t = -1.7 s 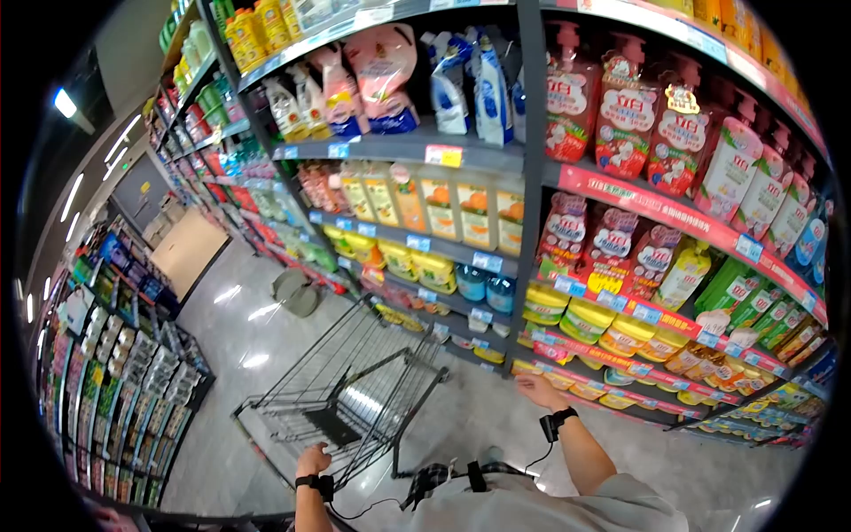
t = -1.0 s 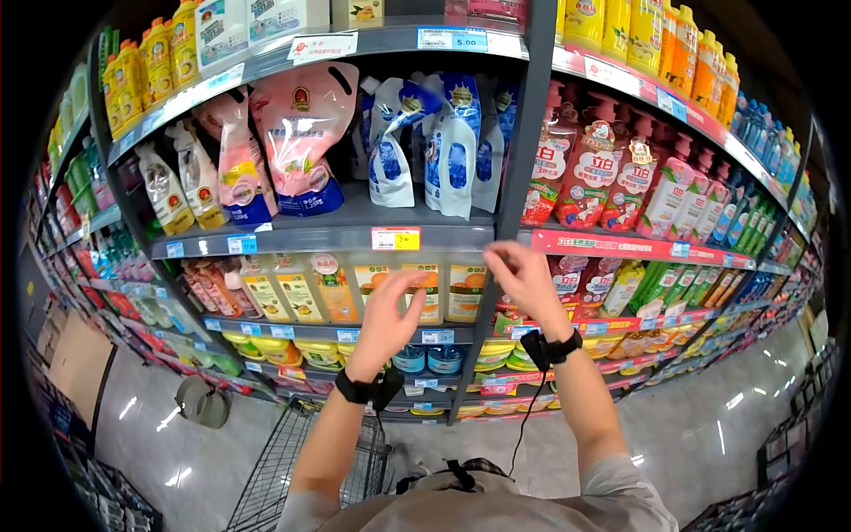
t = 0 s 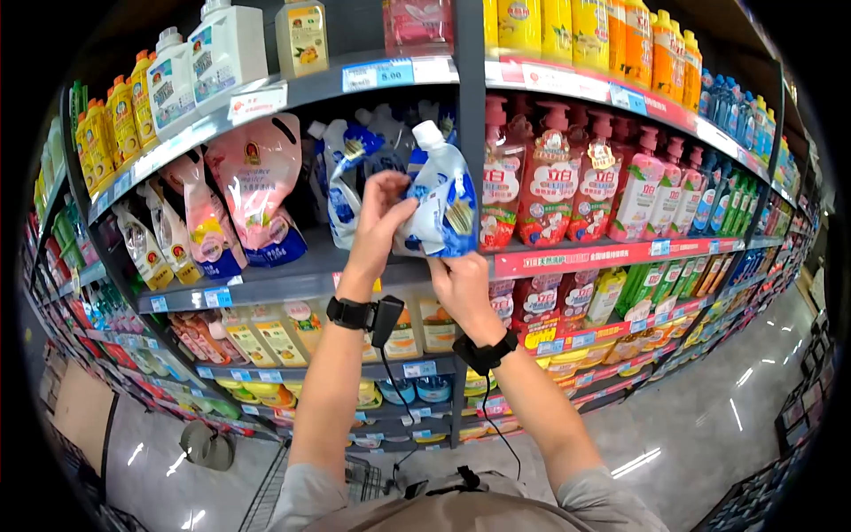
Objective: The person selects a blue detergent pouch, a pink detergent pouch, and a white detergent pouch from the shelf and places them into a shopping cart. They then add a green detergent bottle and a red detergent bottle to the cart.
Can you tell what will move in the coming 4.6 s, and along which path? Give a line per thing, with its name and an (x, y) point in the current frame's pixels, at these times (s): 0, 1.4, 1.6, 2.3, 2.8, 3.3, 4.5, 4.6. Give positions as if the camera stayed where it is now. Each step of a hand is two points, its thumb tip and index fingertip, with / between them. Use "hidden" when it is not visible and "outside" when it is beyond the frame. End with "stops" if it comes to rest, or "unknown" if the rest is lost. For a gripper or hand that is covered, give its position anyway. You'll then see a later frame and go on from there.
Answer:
blue and white detergent pouch: (439, 199) outside outside outside outside outside outside outside
left hand: (412, 197)/(404, 172) outside outside outside outside outside outside outside
right hand: (432, 255)/(432, 250) (346, 524)/(342, 521) outside outside outside outside outside outside

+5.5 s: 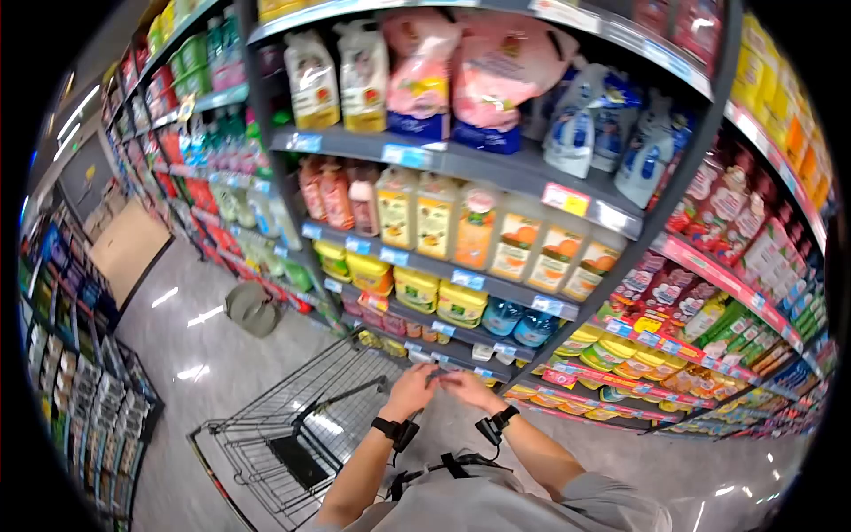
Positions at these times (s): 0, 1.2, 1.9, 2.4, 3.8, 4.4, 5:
blue and white detergent pouch: (578, 122) (602, 116) (594, 180) (488, 270) (285, 434) (318, 451) (312, 452)
left hand: (435, 378)/(435, 365) (586, 155)/(586, 118) (577, 129)/(567, 126) (443, 272)/(438, 265) (293, 453)/(286, 450) (332, 480)/(329, 476) (320, 477)/(315, 472)
right hand: (443, 383)/(438, 379) (626, 106)/(625, 110) (653, 126)/(650, 120) (515, 239)/(515, 233) (307, 427)/(308, 423) (346, 452)/(348, 452) (348, 429)/(346, 426)

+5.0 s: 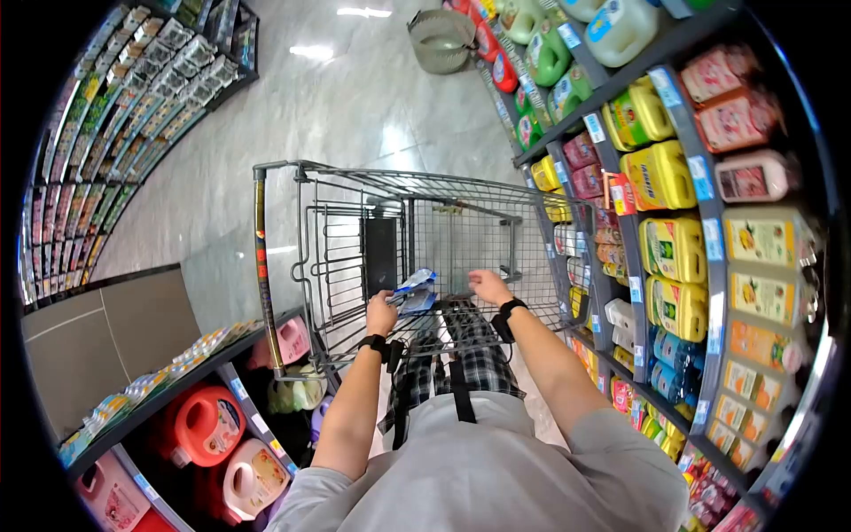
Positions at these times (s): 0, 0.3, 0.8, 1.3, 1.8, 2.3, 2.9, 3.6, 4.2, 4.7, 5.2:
pink detergent pouch: hidden hidden hidden hidden hidden hidden hidden hidden (635, 389) (453, 303) (426, 241)
left hand: (392, 302)/(390, 290) (412, 317)/(411, 306) (523, 359)/(525, 344) (728, 423)/(735, 415) unknown
right hand: (469, 281)/(467, 271) (511, 306)/(513, 297) (551, 372)/(557, 354) (731, 453)/(740, 436) unknown

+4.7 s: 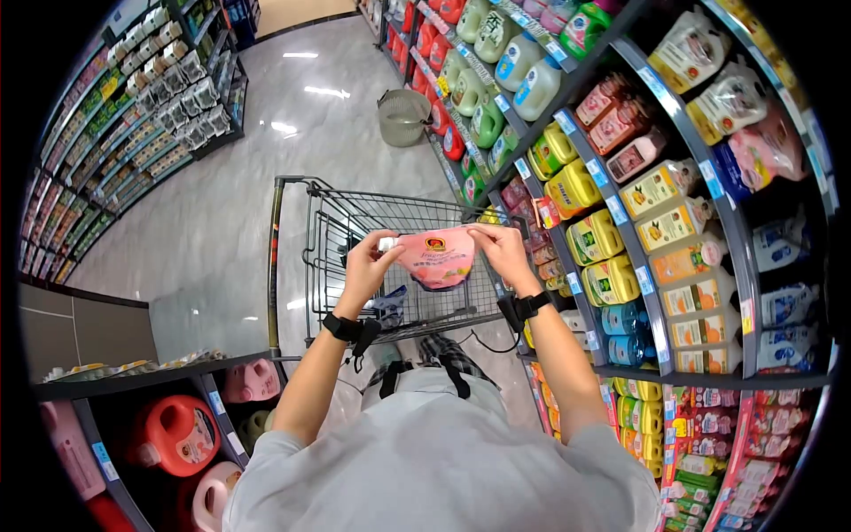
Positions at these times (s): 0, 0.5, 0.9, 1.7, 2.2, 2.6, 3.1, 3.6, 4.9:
pink detergent pouch: (436, 258) (404, 248) (395, 279) stops
wire shopping cart: (396, 266) (396, 266) (396, 266) (396, 266) (396, 266) (396, 266) (396, 266) (396, 267) (348, 152)
left hand: (401, 245)/(397, 234) (381, 255)/(376, 248) (376, 286)/(371, 279) (374, 297)/(366, 287) (442, 313)/(437, 304) (530, 307)/(525, 297) (433, 338)/(417, 321) (382, 362)/(387, 333) (326, 239)/(330, 211)
right hand: (473, 229)/(471, 222) (434, 240)/(427, 234) (423, 282)/(419, 279) (443, 293)/(443, 284) (481, 321)/(483, 312) (543, 326)/(544, 316) (512, 358)/(517, 327) (479, 337)/(485, 322) (413, 200)/(415, 196)

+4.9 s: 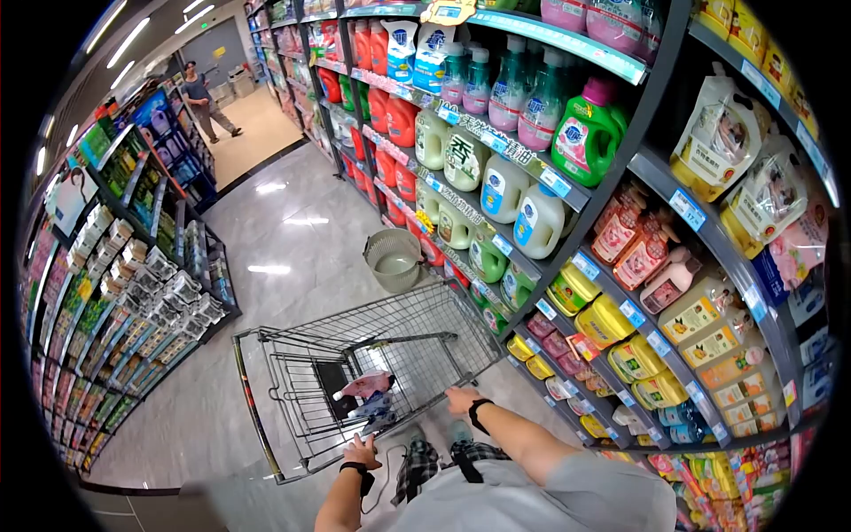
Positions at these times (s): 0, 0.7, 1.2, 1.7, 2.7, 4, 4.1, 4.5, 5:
pink detergent pouch: (795, 250) (795, 250) (795, 250) (795, 250) (812, 274) (680, 305) (634, 303) (452, 315) (377, 317)
wire shopping cart: (366, 370) (353, 340) (381, 330) (348, 350) stops
left hand: (381, 462)/(372, 431) (355, 433)/(348, 408) (460, 397)/(463, 380) (747, 315)/(755, 299) (804, 277)/(801, 233) (683, 297)/(679, 290) (625, 295)/(618, 288) (414, 305)/(407, 299) (332, 315)/(327, 306)
right hand: (453, 403)/(451, 394) (452, 403)/(450, 384) (567, 381)/(570, 367) (796, 306)/(803, 297) (820, 296)/(826, 290) (727, 312)/(728, 290) (692, 298)/(693, 291) (515, 285)/(515, 282) (372, 282)/(373, 280)

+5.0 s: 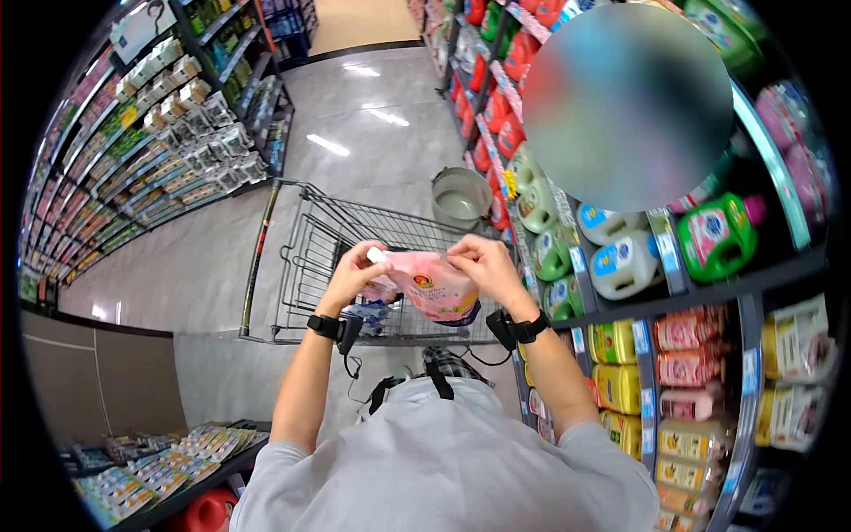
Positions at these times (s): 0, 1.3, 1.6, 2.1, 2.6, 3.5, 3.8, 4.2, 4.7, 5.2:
pink detergent pouch: (433, 285) (376, 249) (377, 250) (377, 258) stops
white and gold detergent pouch: (793, 415) (793, 415) (793, 415) (793, 415) (793, 415) (793, 415) (802, 414) (796, 436) hidden (692, 404)
left hand: (387, 261)/(386, 247) (360, 248)/(357, 243) (359, 249)/(356, 243) (377, 272)/(376, 259) (483, 358)/(491, 345) (773, 425)/(788, 410) (781, 419)/(799, 394) (794, 424)/(807, 395) unknown
right hand: (453, 256)/(454, 253) (396, 242)/(397, 243) (396, 246)/(395, 244) (440, 303)/(445, 297) (485, 384)/(491, 374) unknown

